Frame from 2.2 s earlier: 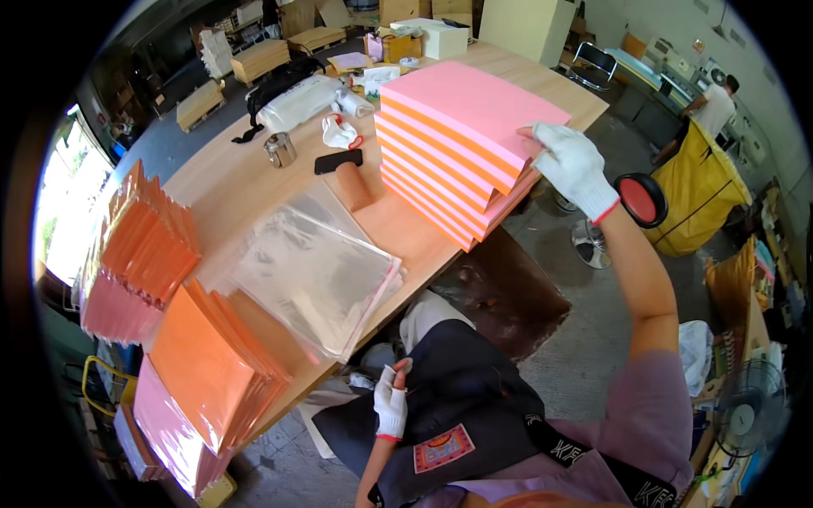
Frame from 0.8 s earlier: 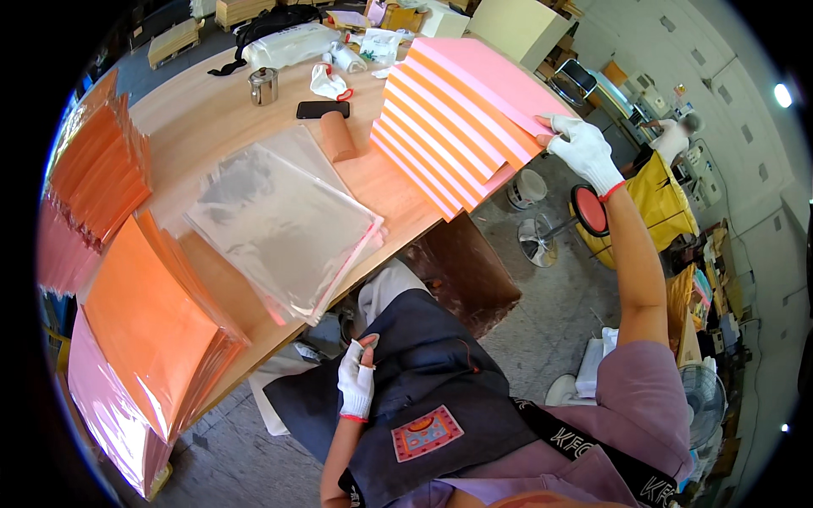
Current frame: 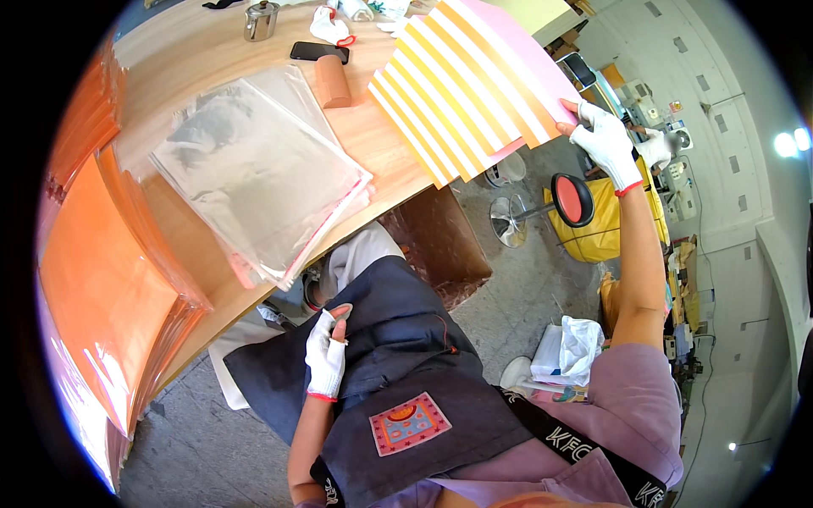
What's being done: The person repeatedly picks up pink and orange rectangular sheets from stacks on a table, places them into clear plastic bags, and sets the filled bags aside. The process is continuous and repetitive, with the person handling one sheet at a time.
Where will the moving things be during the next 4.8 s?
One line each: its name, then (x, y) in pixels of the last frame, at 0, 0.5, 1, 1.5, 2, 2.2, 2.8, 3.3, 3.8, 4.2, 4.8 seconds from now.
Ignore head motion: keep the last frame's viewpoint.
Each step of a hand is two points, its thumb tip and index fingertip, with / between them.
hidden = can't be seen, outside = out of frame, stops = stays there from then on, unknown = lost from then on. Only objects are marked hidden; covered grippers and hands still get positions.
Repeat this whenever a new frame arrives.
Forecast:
pink sheet bundle: (523, 53) (519, 49) (522, 48) (524, 48) (521, 50) (531, 48) (515, 49) (513, 40) (408, 261) (382, 244) (362, 229)
clear plastic bag: (260, 178) (260, 178) (260, 178) (260, 178) (260, 178) (260, 178) (260, 178) (275, 155) (261, 151) stops
left hand: (342, 320)/(346, 308) (341, 321)/(344, 308) (340, 320)/(345, 308) (342, 320)/(346, 310) (519, 139)/(527, 96) (520, 102)/(538, 77) (523, 99)/(537, 77) (289, 247)/(278, 234) (267, 245)/(263, 232) (255, 256)/(252, 240) (243, 249)/(246, 217)
right hand: (560, 126)/(564, 103) (568, 121)/(567, 101) (571, 118)/(569, 100) (574, 122)/(573, 98) (551, 121)/(550, 99) (551, 118)/(552, 97) (589, 89)/(556, 82) (586, 81)/(574, 74) (500, 222)/(465, 213) (463, 226)/(439, 222) (436, 237)/(427, 242)

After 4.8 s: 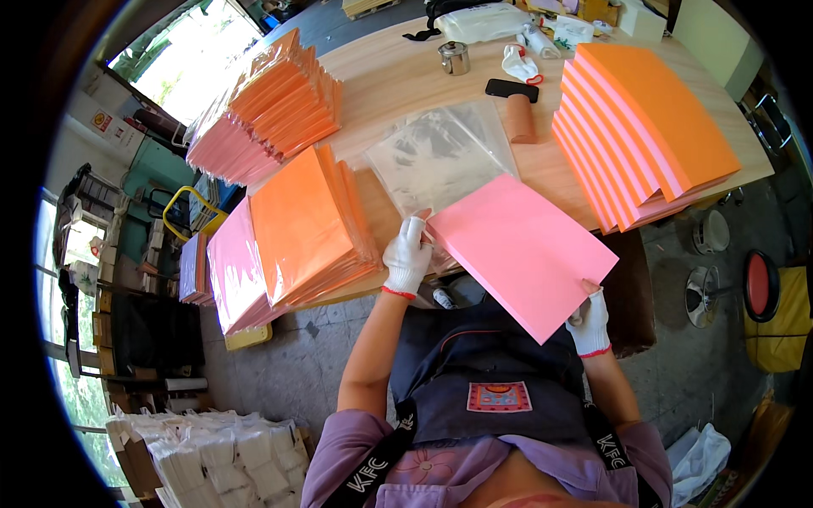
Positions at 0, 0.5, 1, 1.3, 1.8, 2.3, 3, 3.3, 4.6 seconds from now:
pink sheet bundle: (522, 253) (503, 240) (500, 249) (490, 210) (481, 196) (480, 202) (480, 202) (480, 200) (482, 240)
clear plastic bag: (442, 171) (456, 191) (477, 205) (487, 210) (484, 210) (482, 218) (485, 220) (486, 213) (482, 240)
left hand: (421, 239)/(429, 217) (455, 255)/(436, 240) (487, 311)/(494, 308) (483, 310)/(490, 311) (450, 297)/(455, 302) (444, 304)/(450, 310) (430, 298)/(436, 283) (449, 297)/(469, 283) (439, 291)/(445, 293)
right hand: (585, 280)/(576, 281) (565, 277)/(556, 268) (538, 297)/(536, 292) (530, 265)/(522, 259) (493, 260)/(488, 245) (454, 310)/(461, 303) (604, 298)/(608, 282) (550, 253)/(538, 238) (550, 251)/(542, 250)

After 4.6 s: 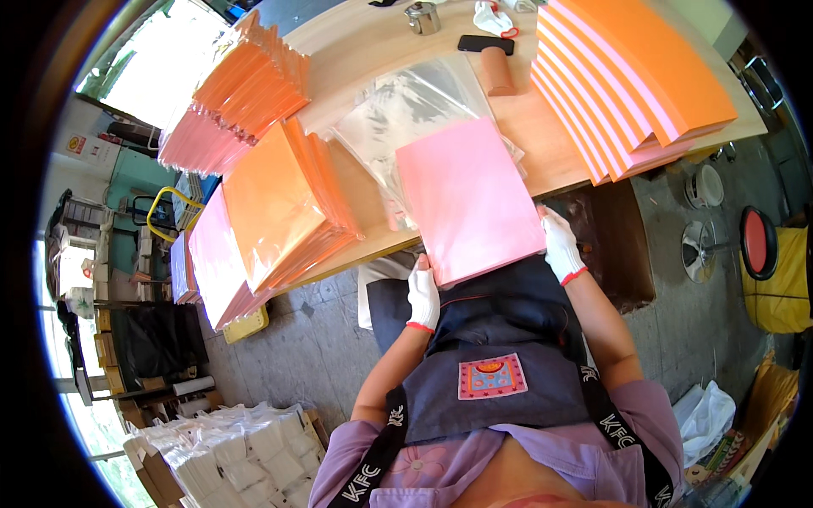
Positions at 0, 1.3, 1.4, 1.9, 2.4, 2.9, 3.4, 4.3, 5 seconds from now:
pink sheet bundle: (467, 199) (213, 261) stops
orange sheet bundle: (658, 58) (658, 58) (658, 58) (658, 58) (642, 44) (638, 39) (636, 35) (659, 71) (650, 56)
clear plastic bag: (467, 199) (213, 261) stops
left hand: (427, 256)/(434, 257) (210, 306)/(218, 303) (215, 312)/(207, 311) (352, 298)/(350, 287) (456, 303)/(461, 293) (456, 303)/(460, 293) (547, 224)/(560, 198) (651, 170)/(662, 137) (660, 166)/(668, 129)
right hand: (540, 206)/(532, 206) (236, 283)/(239, 268) (272, 288)/(266, 278) (656, 106)/(666, 85) (689, 128)/(699, 112) (703, 118)/(703, 89) (696, 106)/(689, 79) stops

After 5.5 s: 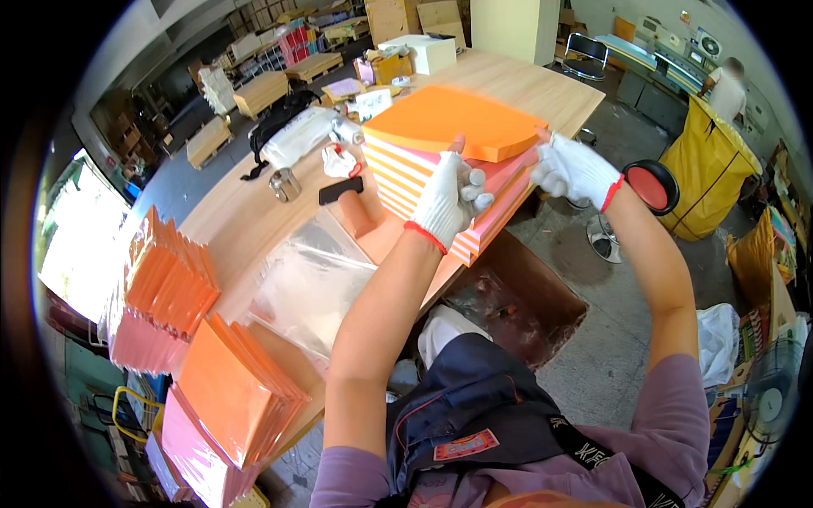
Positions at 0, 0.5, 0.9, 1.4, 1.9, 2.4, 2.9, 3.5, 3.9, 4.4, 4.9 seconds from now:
orange sheet bundle: (455, 122) (446, 126) (438, 143) (410, 358) (399, 325) (372, 325) (380, 341) (341, 311) stops
clear plastic bag: (311, 290) (311, 290) (319, 302) (316, 295) (308, 296) (320, 307) (348, 310) (350, 317) (348, 323) stops
left hand: (454, 142)/(461, 163) (453, 255)/(452, 244) (358, 363)/(344, 349) (323, 362)/(316, 351) (321, 362)/(317, 346) (342, 356)/(332, 351) (401, 394)/(405, 391) (381, 399)/(386, 399) (371, 404)/(381, 406) (371, 410)/(379, 412) (360, 398)/(361, 386)
right hand: (535, 131)/(523, 158) (516, 112)/(506, 116) (522, 131)/(513, 126) (463, 313)/(447, 309) (460, 306)/(450, 308) (432, 322)/(424, 318) (430, 360)/(429, 360) (402, 379)/(393, 377) (381, 377)/(377, 367) (431, 341)/(439, 341) (464, 320)/(449, 300)

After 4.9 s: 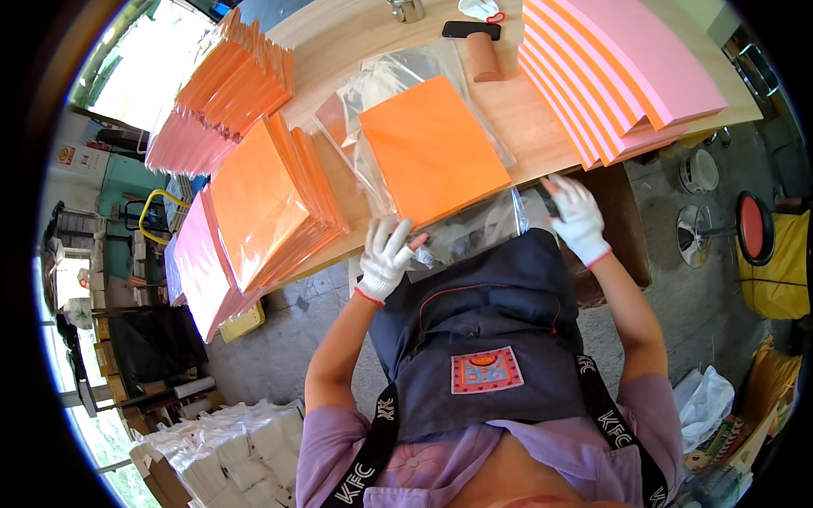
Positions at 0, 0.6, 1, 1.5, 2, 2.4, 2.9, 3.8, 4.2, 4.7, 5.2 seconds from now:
orange sheet bundle: (432, 150) (442, 169) (445, 180) (436, 175) (241, 190) (246, 202) stops
pink sheet bundle: (650, 48) (650, 48) (650, 48) (650, 48) (650, 48) (650, 48) (650, 48) (636, 34) (631, 31) stops
clear plastic bag: (440, 165) (443, 172) (444, 179) (434, 176) (238, 192) (246, 202) stops
left hand: (409, 247)/(417, 235) (406, 263)/(410, 259) (396, 242)/(407, 245) (412, 230)/(409, 226) (233, 261)/(227, 255) (248, 256)/(234, 248) (430, 286)/(433, 275) (449, 288)/(450, 275) stops
right hand: (552, 221)/(550, 192) (527, 221)/(526, 217) (518, 198)/(521, 211) (518, 184)/(517, 181) (325, 173)/(331, 176) (352, 198)/(353, 188) (673, 107)/(688, 88) (681, 114)/(696, 98) (685, 110)/(697, 96) (693, 106)/(702, 99) (694, 106)/(699, 90)

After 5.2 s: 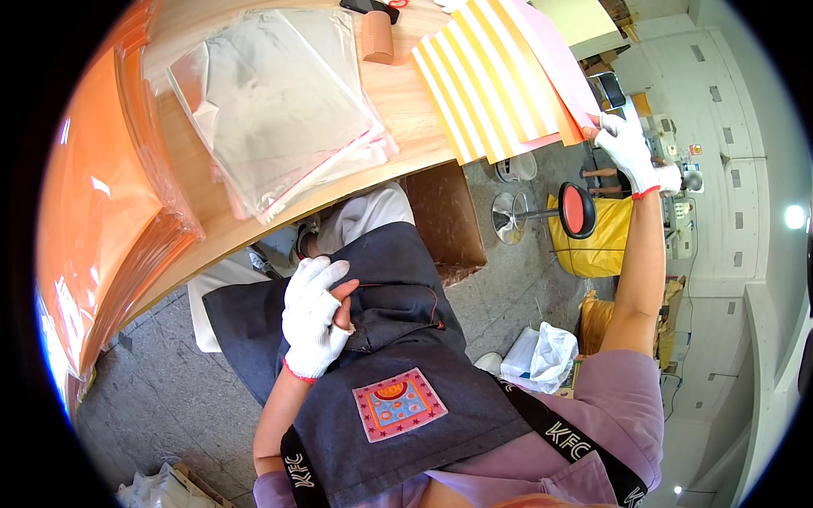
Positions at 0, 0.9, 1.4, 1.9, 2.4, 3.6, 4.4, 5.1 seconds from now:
pink sheet bundle: (556, 57) (557, 58) (559, 63) (536, 53) (490, 97) (353, 170) (326, 165) (316, 118)
clear plastic bag: (280, 112) (280, 112) (280, 112) (280, 112) (288, 98) (306, 102) (308, 122) (328, 133)
right hand: (587, 128)/(589, 116) (583, 130)/(583, 109) (605, 123)/(578, 127) (593, 103)/(580, 95) (582, 149)/(567, 130) (422, 203)/(412, 200) (364, 219)/(360, 214) (329, 188)/(312, 171)

